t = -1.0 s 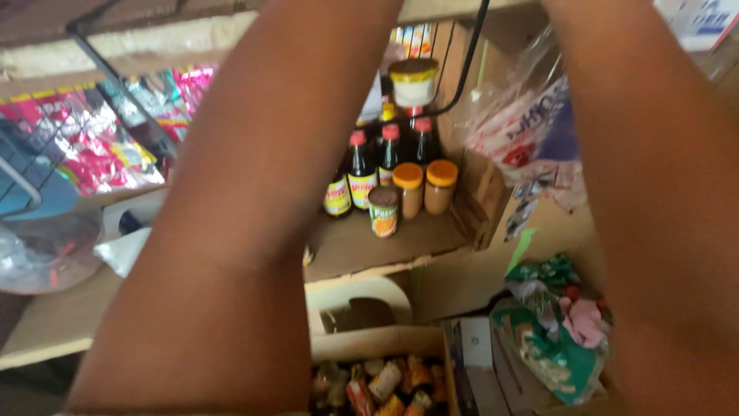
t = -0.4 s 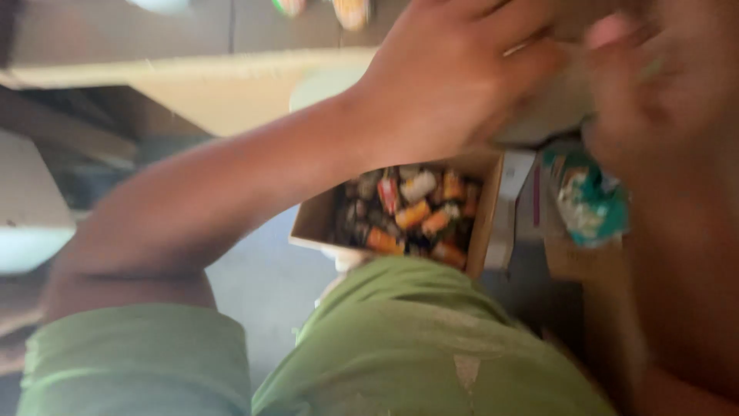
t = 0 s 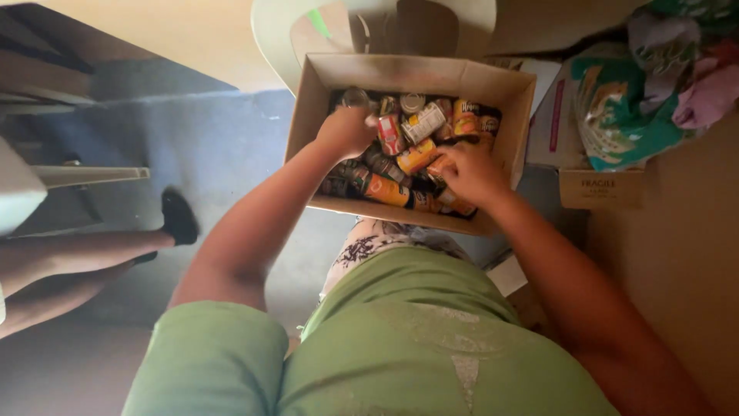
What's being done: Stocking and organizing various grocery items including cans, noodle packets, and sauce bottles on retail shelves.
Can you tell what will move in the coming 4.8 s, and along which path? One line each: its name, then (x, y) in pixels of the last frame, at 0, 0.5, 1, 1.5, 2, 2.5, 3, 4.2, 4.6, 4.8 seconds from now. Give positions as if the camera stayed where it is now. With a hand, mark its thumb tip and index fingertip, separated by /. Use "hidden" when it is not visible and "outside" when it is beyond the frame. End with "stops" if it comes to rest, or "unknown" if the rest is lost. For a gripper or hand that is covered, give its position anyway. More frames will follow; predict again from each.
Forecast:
green Fresca tuna can with dark lid: (440, 165) (440, 165) (437, 165) (432, 180) (425, 161) (433, 158) (437, 136) outside outside outside
green Fresca tuna can: (352, 101) (352, 101) (352, 101) (352, 101) (352, 101) (365, 96) (364, 109) outside outside (397, 19)
left hand: (376, 128)/(374, 123) (349, 165)/(345, 153) (350, 144)/(346, 142) (358, 166)/(336, 138) (370, 165)/(377, 155) (363, 118)/(347, 80) (367, 110)/(347, 81) outside (410, 40)/outside (413, 74)/outside
right hand: (444, 164)/(440, 144) (449, 159)/(474, 124) (434, 167)/(475, 126) (433, 200)/(431, 168) (427, 188)/(424, 154) (428, 176)/(438, 142) (427, 153)/(448, 111) outside outside (432, 45)/outside

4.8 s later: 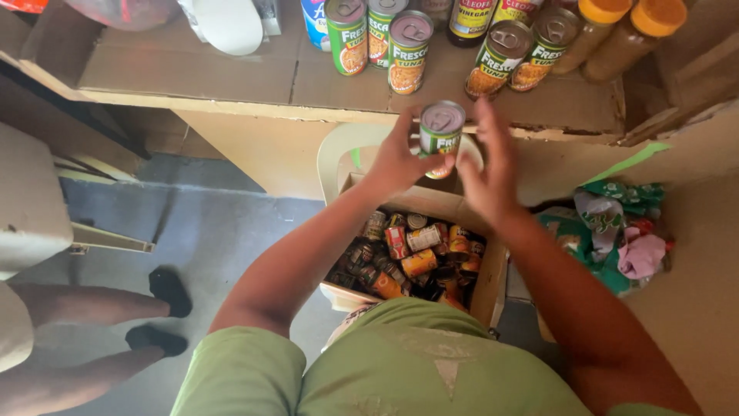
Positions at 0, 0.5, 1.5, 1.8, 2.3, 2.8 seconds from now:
green Fresca tuna can: (440, 136) (468, 139) (484, 113) (469, 94) (536, 66) (473, 14)
green Fresca tuna can: (348, 37) (348, 37) (348, 37) (357, 29) (447, 86) (448, 90)
left hand: (450, 160)/(428, 110) (462, 159)/(458, 106) (375, 67)/(347, 43) (366, 52)/(328, 10) (436, 116)/(427, 68) (451, 105)/(434, 53)
right hand: (463, 147)/(483, 102) (451, 169)/(485, 117) (469, 134)/(506, 84) (460, 113)/(489, 61) (513, 97)/(567, 46) (452, 50)/outside

